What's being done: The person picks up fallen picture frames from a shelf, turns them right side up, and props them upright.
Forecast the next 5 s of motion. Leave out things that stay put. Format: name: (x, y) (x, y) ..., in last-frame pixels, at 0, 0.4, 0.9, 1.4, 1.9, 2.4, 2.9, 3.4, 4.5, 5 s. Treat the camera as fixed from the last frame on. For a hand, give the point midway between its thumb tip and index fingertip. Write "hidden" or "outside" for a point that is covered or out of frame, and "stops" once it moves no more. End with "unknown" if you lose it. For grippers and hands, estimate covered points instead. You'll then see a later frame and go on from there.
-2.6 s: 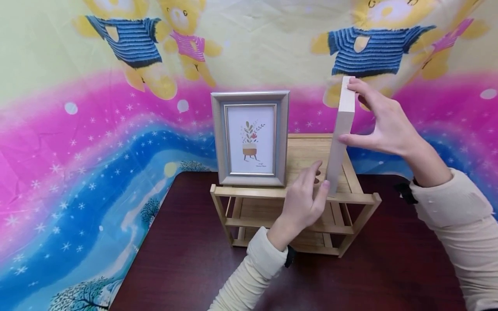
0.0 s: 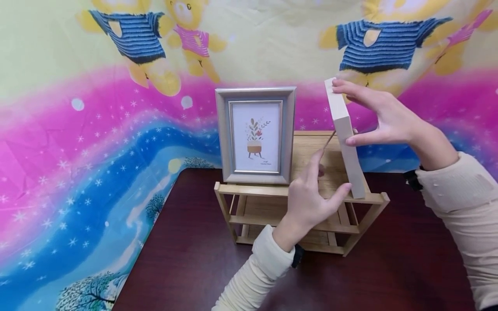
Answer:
left hand: (339, 167) (342, 167) (344, 166) (343, 164) (338, 163) (332, 161) (327, 160) (323, 159) (315, 158) (320, 168)
right hand: (343, 117) (340, 118) (346, 100) (350, 91) (356, 86) (363, 82) (370, 87) (376, 90) (398, 95) (398, 99)

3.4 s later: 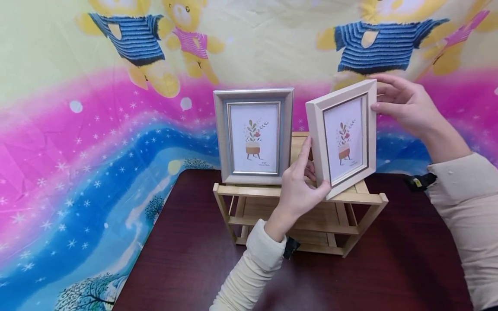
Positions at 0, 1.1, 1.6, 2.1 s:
left hand: (321, 160) (313, 159) (318, 169) (314, 170)
right hand: (374, 91) (395, 96) (395, 100) (395, 104)

